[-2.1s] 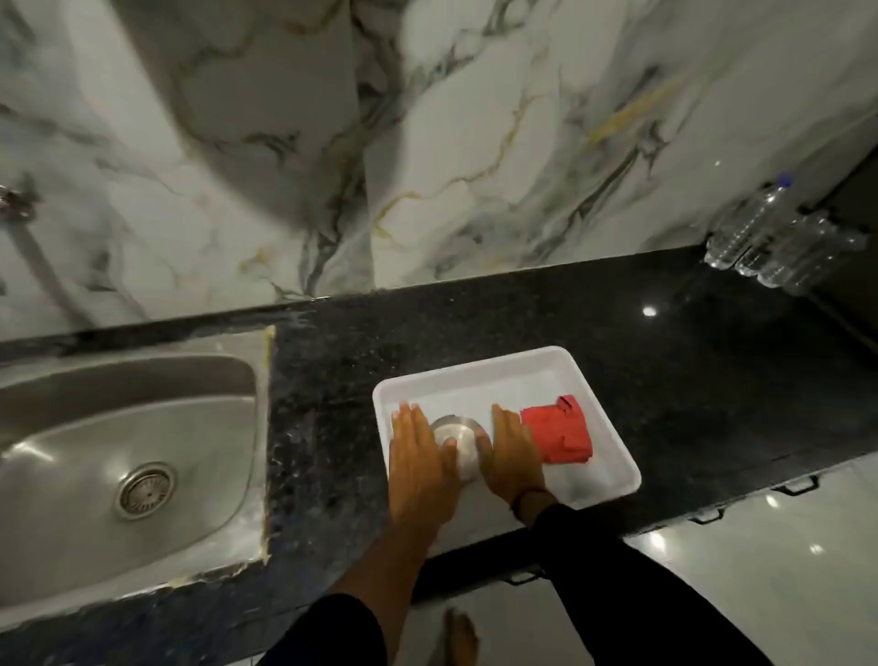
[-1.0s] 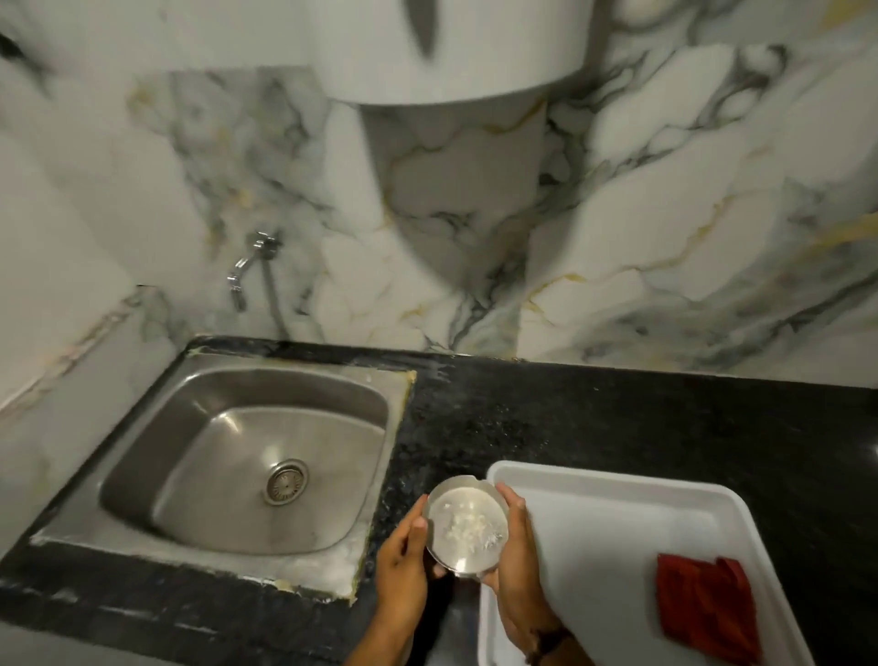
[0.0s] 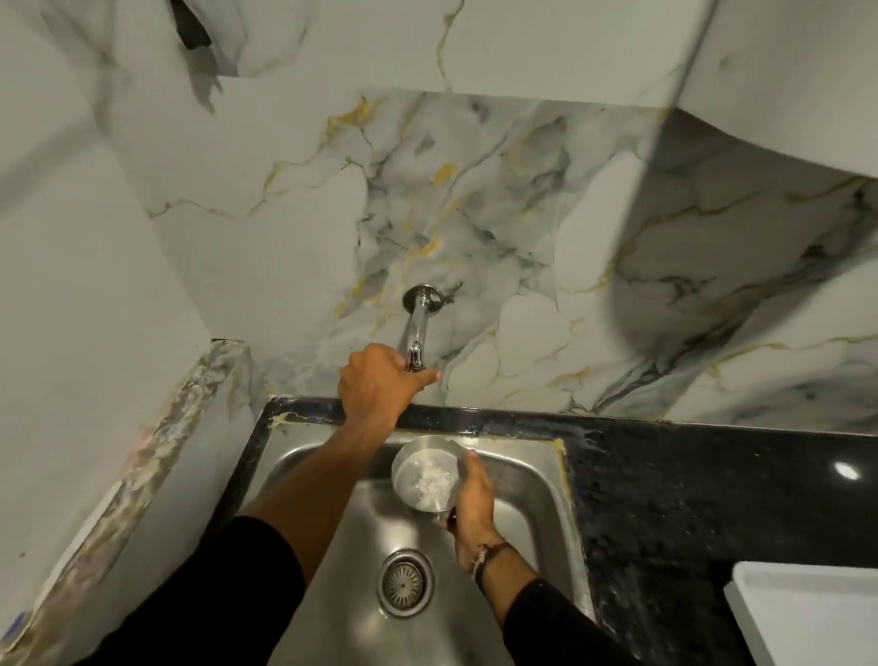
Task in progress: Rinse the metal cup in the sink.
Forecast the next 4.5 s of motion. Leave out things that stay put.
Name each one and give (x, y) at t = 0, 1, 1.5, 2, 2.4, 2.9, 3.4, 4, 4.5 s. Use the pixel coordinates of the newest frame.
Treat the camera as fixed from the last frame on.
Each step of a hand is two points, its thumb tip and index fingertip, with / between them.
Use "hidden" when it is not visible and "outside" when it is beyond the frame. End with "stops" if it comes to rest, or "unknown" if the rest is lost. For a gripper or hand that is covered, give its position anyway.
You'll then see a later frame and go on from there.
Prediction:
metal cup: (429, 475) (401, 467) (417, 473) (418, 478) (419, 478) (417, 472) (417, 483) (421, 471) (461, 491)
left hand: (442, 367)/(408, 381) (434, 379)/(417, 372) (435, 379)/(418, 376) (435, 379)/(414, 379) (435, 377)/(413, 378) (434, 378)/(414, 376) (437, 377)/(409, 380) (441, 370)/(398, 367) (410, 404)/(402, 417)
right hand: (465, 455)/(443, 456) (437, 447)/(418, 442) (453, 460)/(440, 452) (452, 461)/(441, 455) (453, 463)/(443, 457) (450, 467)/(441, 457) (454, 455)/(452, 440) (424, 481)/(418, 455) (460, 504)/(449, 474)

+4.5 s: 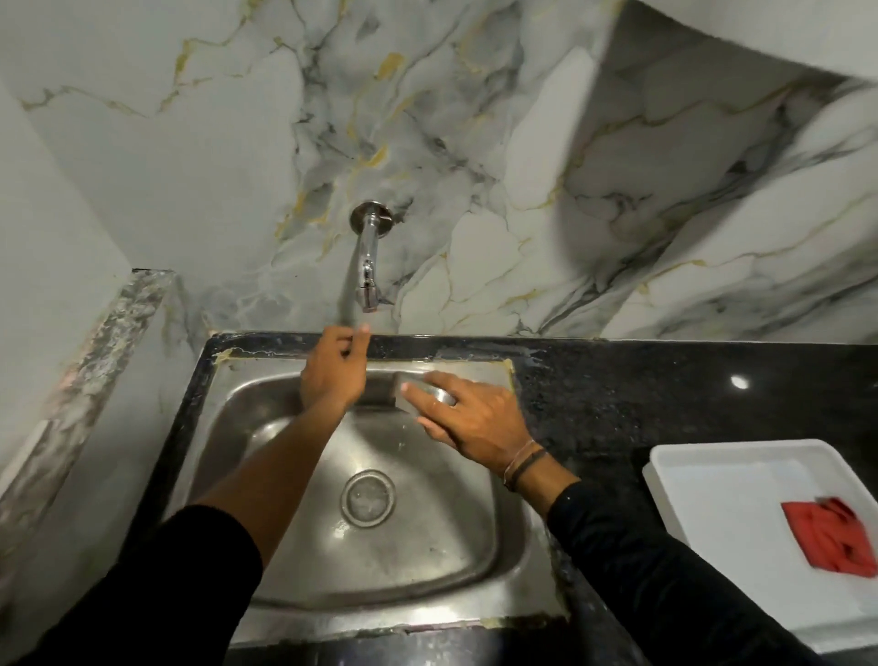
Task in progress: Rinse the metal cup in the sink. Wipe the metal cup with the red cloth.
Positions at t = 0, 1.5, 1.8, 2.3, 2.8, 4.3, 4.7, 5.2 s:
metal cup: (421, 395) (830, 554) (807, 547) (665, 525) (462, 438) (392, 429) (394, 437) (387, 456)
red cloth: (830, 536) outside outside outside (488, 484) (395, 442) (412, 471) (458, 434)
left hand: (366, 323)/(358, 339) (785, 521)/(795, 503) (770, 518)/(767, 498) (625, 501)/(627, 478) (437, 447)/(434, 429) (371, 416)/(385, 413) (379, 416)/(396, 401) (353, 422)/(378, 411)
right hand: (420, 409)/(409, 384) (877, 526)/(875, 511) (855, 526)/(861, 511) (781, 513)/(786, 481) (444, 466)/(429, 438) (392, 481)/(389, 429) (399, 469)/(392, 465) (444, 420)/(424, 419)

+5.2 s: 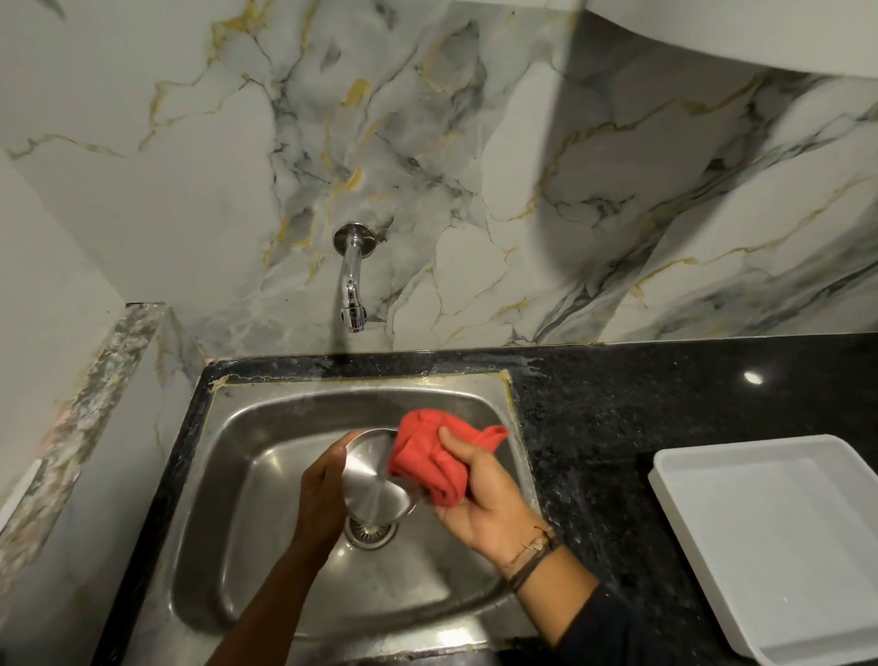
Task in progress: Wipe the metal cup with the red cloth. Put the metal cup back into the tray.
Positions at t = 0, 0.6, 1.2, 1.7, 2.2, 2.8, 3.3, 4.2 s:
metal cup: (377, 477) (363, 476) (336, 447) (353, 443) (508, 475) (782, 537) (793, 540) (751, 532)
red cloth: (438, 452) (424, 443) (405, 461) (410, 463) (660, 532) (846, 528) (859, 525) (859, 525)
left hand: (341, 444)/(366, 432) (330, 449)/(348, 468) (293, 455)/(305, 449) (321, 461)/(317, 448) (479, 470)/(469, 458) (747, 523)/(734, 504) (759, 524)/(749, 508) (729, 533)/(739, 535)
right hand: (430, 437)/(411, 437) (403, 454)/(391, 426) (392, 469)/(389, 428) (393, 475)/(389, 444) (657, 536)/(643, 501) (857, 519)/(836, 509) (830, 512)/(804, 508) (784, 532)/(758, 532)

